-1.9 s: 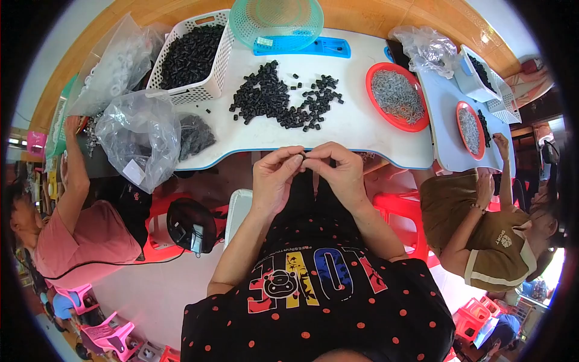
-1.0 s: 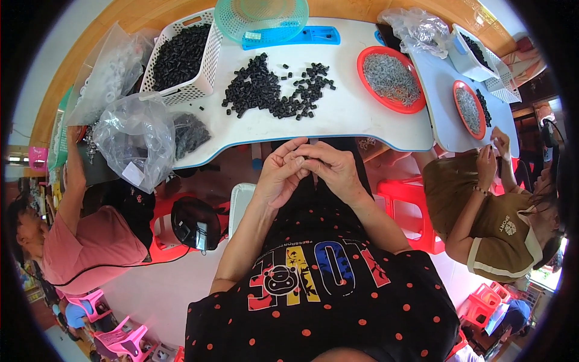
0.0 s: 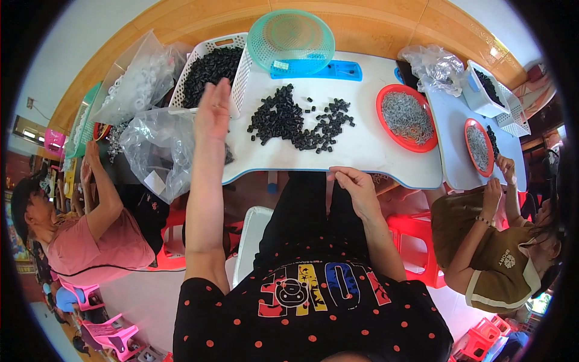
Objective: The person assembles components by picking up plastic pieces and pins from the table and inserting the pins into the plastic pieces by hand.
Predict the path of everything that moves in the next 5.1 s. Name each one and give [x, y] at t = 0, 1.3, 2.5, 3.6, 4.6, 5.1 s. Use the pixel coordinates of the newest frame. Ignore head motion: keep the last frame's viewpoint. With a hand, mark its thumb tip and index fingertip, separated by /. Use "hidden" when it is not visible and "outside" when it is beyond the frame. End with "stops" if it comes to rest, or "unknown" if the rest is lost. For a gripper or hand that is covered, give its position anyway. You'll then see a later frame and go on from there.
pile of black plastic pieces: [297, 120] [311, 129] [307, 125] [301, 129] stops
left hand: [209, 96]/[213, 93] [302, 126]/[305, 110] [290, 140]/[288, 119] [315, 133]/[314, 126] [336, 172]/[343, 165] [338, 186]/[342, 176]
right hand: [335, 185]/[328, 179] [349, 191]/[344, 184] [324, 151]/[328, 129] [383, 176]/[386, 169] [401, 146]/[402, 144] [394, 155]/[392, 153]

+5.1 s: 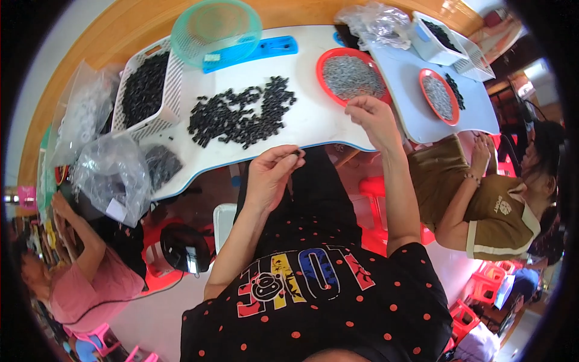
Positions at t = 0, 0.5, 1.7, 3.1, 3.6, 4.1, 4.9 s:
small black plastic piece: [298, 153] [295, 160] [265, 178] [269, 161] [273, 169] [276, 181] hidden
thin metal pin: [346, 106] [298, 156] hidden hidden hidden hidden hidden
left hand: [289, 168]/[292, 156] [289, 175]/[291, 162] [258, 193]/[262, 186] [264, 175]/[265, 164] [271, 188]/[272, 169] [276, 196]/[281, 179] [204, 114]/[203, 110]
right hand: [346, 119]/[343, 117] [300, 170]/[296, 161] [270, 97]/[268, 97] [279, 175]/[273, 165] [276, 195]/[269, 177] [281, 204]/[275, 195] [313, 180]/[307, 170]

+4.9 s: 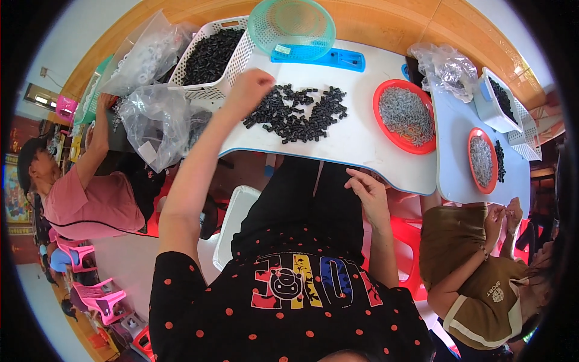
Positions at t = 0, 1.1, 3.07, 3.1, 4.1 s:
small black plastic piece: hidden [325, 135] [313, 170] [313, 171] [289, 188]
left hand: [268, 95]/[268, 92] [313, 145]/[320, 139] [304, 178]/[311, 170] [304, 179]/[311, 171] [280, 199]/[286, 194]
right hand: [349, 191]/[346, 181] [399, 135]/[400, 131] [326, 109]/[322, 106] [328, 102]/[325, 98] [303, 108]/[302, 105]

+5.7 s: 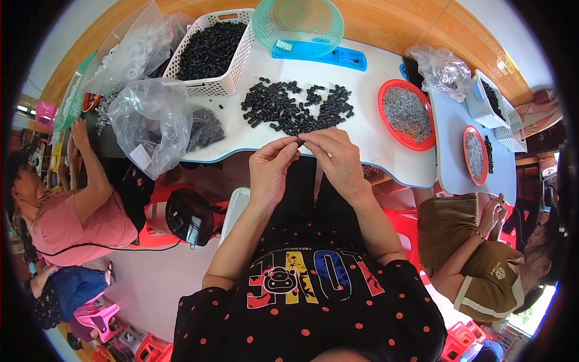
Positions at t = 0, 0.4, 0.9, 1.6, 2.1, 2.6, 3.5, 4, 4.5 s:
small black plastic piece: [299, 143] [300, 143] [302, 145] [302, 161] hidden hidden hidden hidden hidden
small black plastic piece: hidden hidden hidden hidden hidden hidden [308, 123] [299, 145] [300, 152]
left hand: [288, 157]/[289, 148] [290, 157]/[290, 149] [290, 155]/[291, 146] [293, 167]/[300, 160] [199, 59]/[202, 59] [292, 113]/[291, 106] [298, 132]/[297, 127] [290, 154]/[290, 148] [290, 162]/[289, 154]
right hand: [305, 156]/[301, 146] [306, 158]/[303, 149] [303, 164]/[303, 151] [299, 180]/[294, 161] [329, 172]/[327, 157] [347, 182]/[344, 172] [398, 139]/[400, 136] stops

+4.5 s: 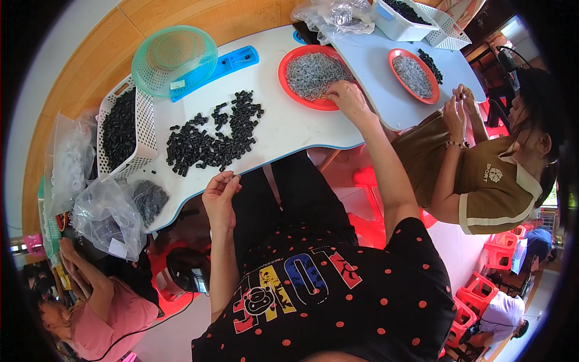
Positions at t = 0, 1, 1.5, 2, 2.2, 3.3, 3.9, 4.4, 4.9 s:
small black plastic piece: [237, 176] [240, 178] [246, 175] [243, 180] [253, 174] [236, 194] [228, 204] [225, 191] [235, 182]
thin metal pin: hidden hidden [329, 88] [312, 92] [283, 123] hidden hidden hidden hidden
small black plastic piece: hidden hidden hidden hidden hidden hidden hidden [230, 139] [237, 180]
left hand: [233, 189]/[229, 182] [237, 191]/[234, 185] [242, 189]/[239, 182] [240, 194]/[236, 187] [249, 190]/[245, 178] [238, 210]/[234, 198] [232, 220]/[226, 210] [226, 206]/[223, 195] [236, 199]/[231, 185]
right hand: [330, 105]/[328, 103] [326, 106]/[327, 104] [329, 99]/[327, 98] [315, 106]/[313, 102] [288, 139]/[281, 133] [231, 144]/[226, 139] [210, 135]/[206, 134] [232, 152]/[227, 146] [246, 190]/[236, 187]

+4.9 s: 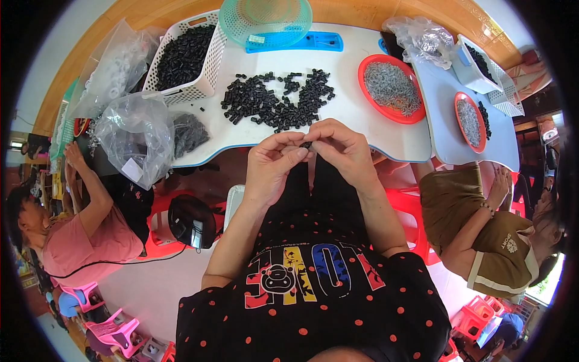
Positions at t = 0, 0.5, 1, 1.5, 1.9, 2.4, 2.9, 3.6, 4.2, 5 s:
small black plastic piece: [303, 146] [304, 147] [300, 149] [304, 168] [301, 173] [306, 167] [298, 165] [301, 165] hidden hidden
small black plastic piece: [308, 144] [307, 148] [303, 149] [307, 168] [307, 168] [308, 167] [306, 166] [302, 165] hidden hidden
left hand: [297, 162]/[297, 147] [293, 162]/[294, 151] [290, 162]/[293, 150] [294, 177]/[292, 164] [293, 179]/[293, 169] [295, 173]/[293, 166] [290, 173]/[288, 168] [291, 171]/[295, 166] [236, 122]/[241, 115] [275, 98]/[275, 95]
right hand: [311, 157]/[304, 150] [310, 164]/[305, 153] [302, 169]/[303, 157] [303, 186]/[295, 164] [300, 186]/[293, 172] [304, 184]/[300, 163] [299, 183]/[293, 167] [298, 184]/[289, 158] [307, 171]/[305, 143] [336, 180]/[333, 167]

